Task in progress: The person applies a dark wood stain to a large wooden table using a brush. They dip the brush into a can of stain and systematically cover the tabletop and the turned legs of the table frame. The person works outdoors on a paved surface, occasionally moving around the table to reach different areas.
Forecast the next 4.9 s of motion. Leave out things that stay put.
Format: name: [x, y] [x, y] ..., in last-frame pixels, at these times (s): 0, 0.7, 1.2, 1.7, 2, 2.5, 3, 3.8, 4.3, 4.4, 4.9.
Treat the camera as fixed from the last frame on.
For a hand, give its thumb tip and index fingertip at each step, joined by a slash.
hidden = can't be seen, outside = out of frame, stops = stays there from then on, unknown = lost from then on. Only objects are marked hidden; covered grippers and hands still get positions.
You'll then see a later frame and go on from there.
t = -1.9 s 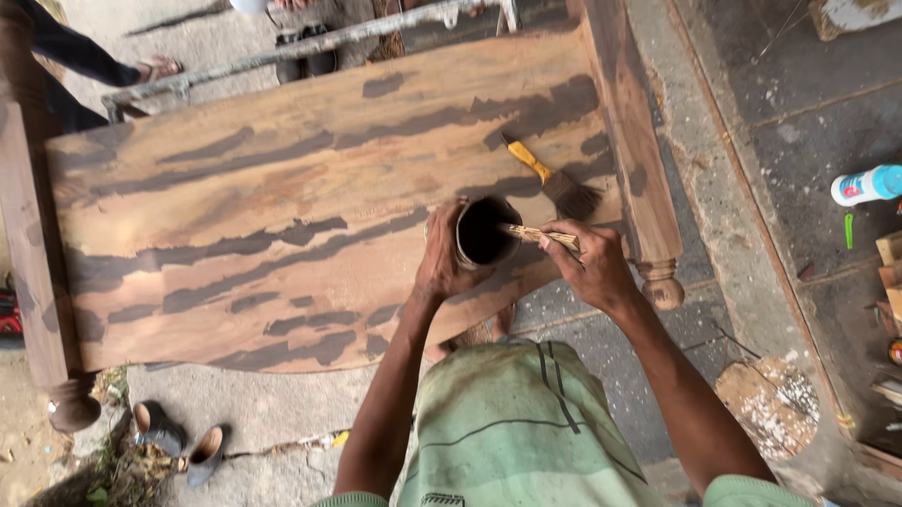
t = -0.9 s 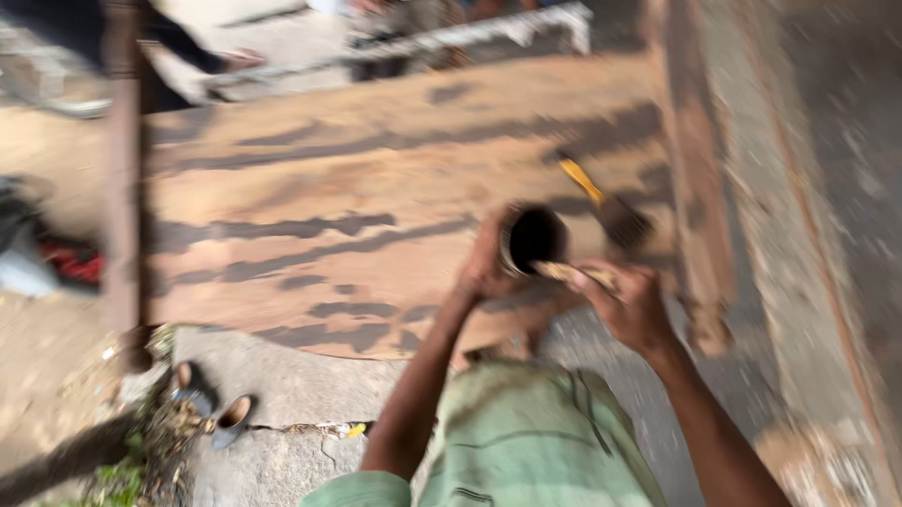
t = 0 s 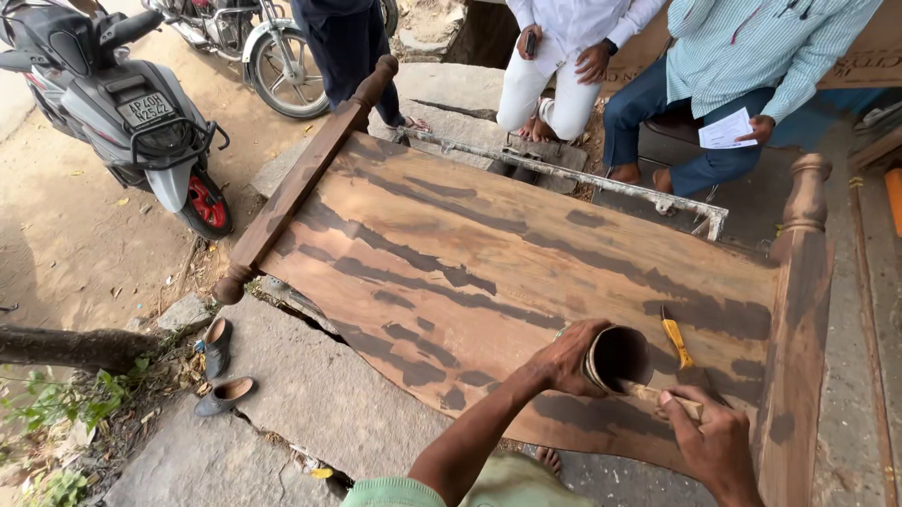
green tin can of stain: [617, 359] [621, 362] [621, 355] [617, 354] [612, 353] [608, 349] [604, 346] [560, 344] [573, 340] stops
wooden stirring stick: [657, 396] [669, 377] [660, 386] [645, 374] [653, 383] [646, 358] [635, 371] [554, 325] [554, 325] [554, 325] [556, 310]
yellow-handled paintbrush: [685, 358] [685, 358] [685, 358] [685, 358] [685, 358] [685, 358] [685, 358] [685, 358] [682, 349] [684, 350] [710, 328]
left hand: [606, 392]/[612, 318] [610, 400]/[619, 327] [608, 393]/[612, 316] [606, 387]/[614, 314] [603, 384]/[611, 311] [603, 382]/[608, 308] [601, 380]/[601, 306] [584, 374]/[556, 310] [571, 354]/[551, 300] [568, 338]/[562, 309] [578, 318]/[566, 299]
right hand: [667, 389]/[668, 383] [681, 374]/[682, 366] [672, 381]/[675, 374] [658, 375]/[657, 369] [667, 378]/[665, 377] [665, 365]/[660, 358] [646, 365]/[645, 363] [602, 307]/[604, 295] [675, 350]/[691, 329] [675, 351]/[698, 343] [688, 324]/[708, 322]

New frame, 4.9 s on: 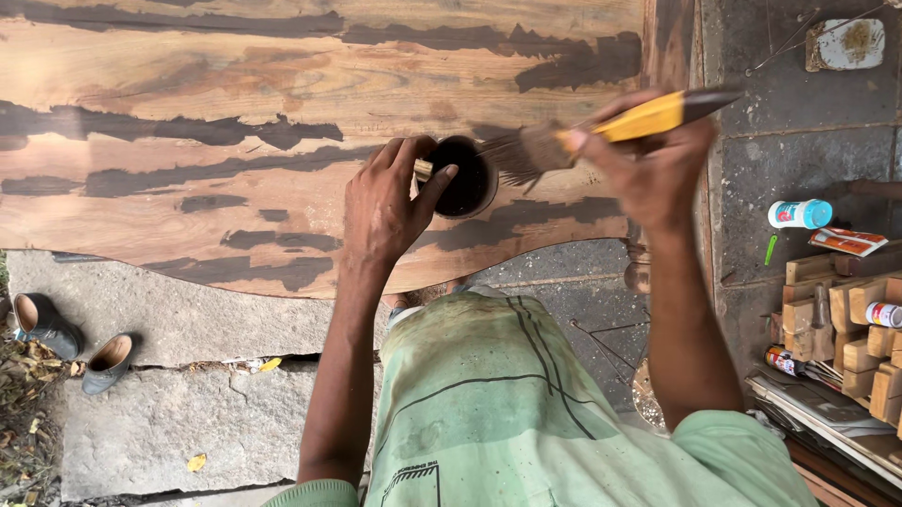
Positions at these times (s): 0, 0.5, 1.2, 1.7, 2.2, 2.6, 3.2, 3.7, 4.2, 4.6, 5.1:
wooden stirring stick: [423, 168] [428, 164] [426, 148] stops
yellow-handled paintbrush: [606, 131] [463, 171] [644, 284] [688, 305] [686, 302] [696, 289] [704, 296] [652, 305] [692, 327] [707, 311] [725, 289]
left hand: [453, 169]/[429, 147] [450, 166]/[428, 150] [424, 182]/[374, 115] [387, 274]/[346, 249] [402, 263]/[353, 233] [399, 269]/[347, 233] [400, 274]/[350, 236] [402, 272]/[354, 239] [407, 278]/[353, 238] stops
right hand: [582, 134]/[602, 121] [451, 167]/[456, 159] [662, 290]/[660, 287] [698, 303]/[701, 308] [689, 304]/[682, 302] [701, 293]/[695, 289] [712, 294]/[706, 294] [647, 296]/[650, 292] [687, 327]/[692, 317] [695, 319]/[696, 306] [714, 299]/[720, 285]

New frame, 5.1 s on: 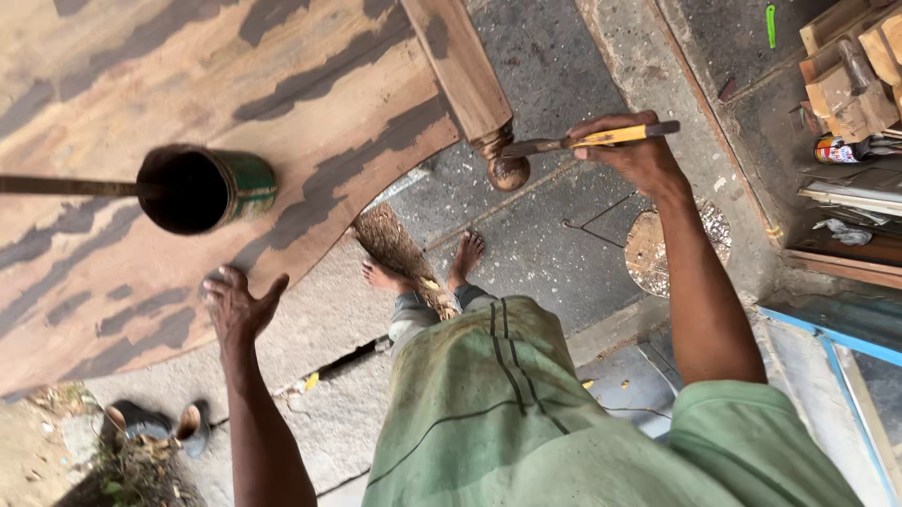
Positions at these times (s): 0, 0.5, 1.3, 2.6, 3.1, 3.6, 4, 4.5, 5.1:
yellow-handled paintbrush: [585, 139] [588, 155] [603, 117] [475, 202] [481, 206] [486, 198] [445, 205] [472, 191] [465, 199]
left hand: [287, 280]/[222, 266] [283, 284]/[223, 268] [289, 281]/[222, 263] [269, 306]/[221, 263] [187, 274]/[188, 259] [182, 230]/[135, 206] [180, 228]/[134, 201] [180, 228]/[136, 220] [180, 228]/[134, 219]
right hand: [578, 158]/[578, 138] [582, 166]/[587, 153] [588, 126]/[593, 111] [465, 202]/[479, 214] [469, 202]/[478, 210] [478, 196]/[485, 207] [436, 204]/[444, 212] [464, 192]/[475, 200] [460, 194]/[463, 198]

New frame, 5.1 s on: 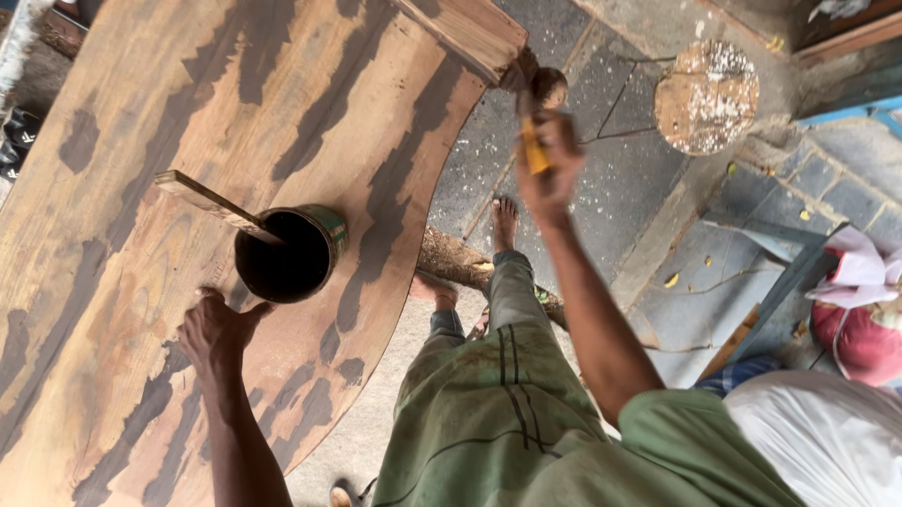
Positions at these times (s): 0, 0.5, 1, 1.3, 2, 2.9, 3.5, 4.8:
yellow-handled paintbrush: [530, 130] [592, 90] [545, 169] [529, 155] [582, 163] [596, 95] [612, 61] [672, 54]
left hand: [272, 311]/[231, 323] [275, 311]/[230, 320] [277, 306]/[232, 322] [281, 308]/[236, 318] [279, 314]/[204, 294] [268, 313]/[215, 315] [328, 355]/[323, 354] [390, 130]/[313, 90]
right hand: [521, 128]/[529, 129] [580, 88]/[587, 87] [564, 185]/[540, 178] [539, 169]/[531, 158] [595, 175]/[567, 168] [598, 105]/[577, 94] [610, 82]/[602, 72] [664, 60]/[654, 60]

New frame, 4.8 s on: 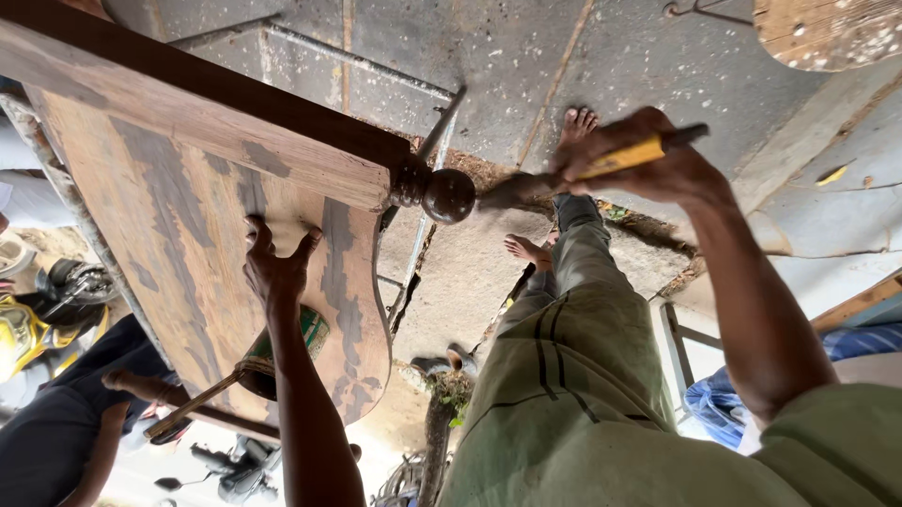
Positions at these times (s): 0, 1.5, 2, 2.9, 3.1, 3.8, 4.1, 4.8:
yellow-handled paintbrush: [592, 166] [562, 205] [559, 247] [456, 67] [431, 108] [441, 260] [417, 301] [438, 267]
left hand: [324, 234]/[249, 215] [310, 238]/[242, 219] [314, 235]/[245, 215] [326, 233]/[253, 213] [326, 234]/[252, 212] [325, 224]/[255, 211] [328, 220]/[262, 213] [334, 213]/[298, 220]
right hand: [572, 185]/[564, 177] [556, 219]/[556, 206] [553, 262]/[553, 251] [445, 80]/[453, 71] [416, 110]/[434, 105] [424, 269]/[438, 267] [407, 302]/[409, 294] [424, 256]/[429, 257]

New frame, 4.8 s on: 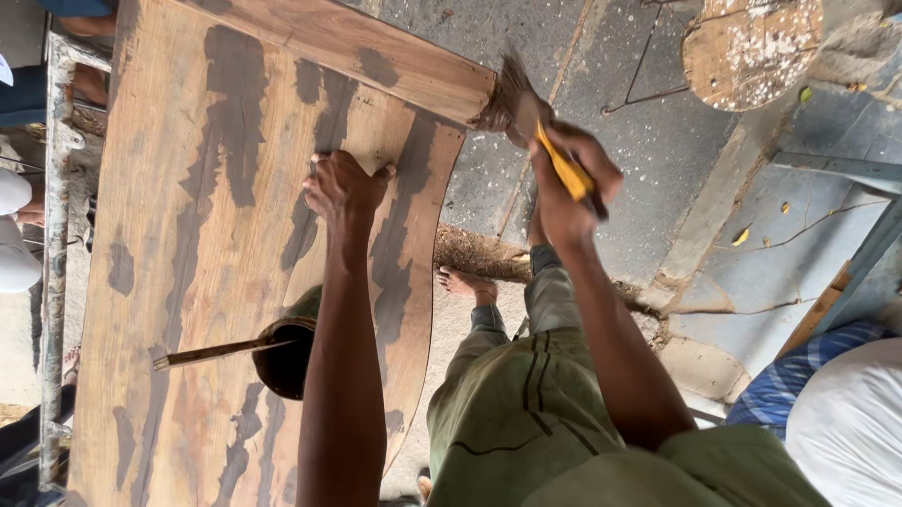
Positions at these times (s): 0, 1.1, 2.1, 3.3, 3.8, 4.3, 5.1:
yellow-handled paintbrush: [551, 145] [465, 185] [498, 186] [492, 124] [400, 37] outside [567, 67]
left hand: [395, 172]/[353, 183] [390, 209]/[323, 194] [315, 416]/[349, 418] [269, 369]/[289, 388] [267, 368]/[291, 389] stops
right hand: [535, 139]/[546, 132] [473, 207]/[463, 192] [507, 205]/[502, 193] [497, 134]/[472, 128] [402, 64]/[404, 61] [437, 27]/[418, 19] [567, 91]/[552, 81]

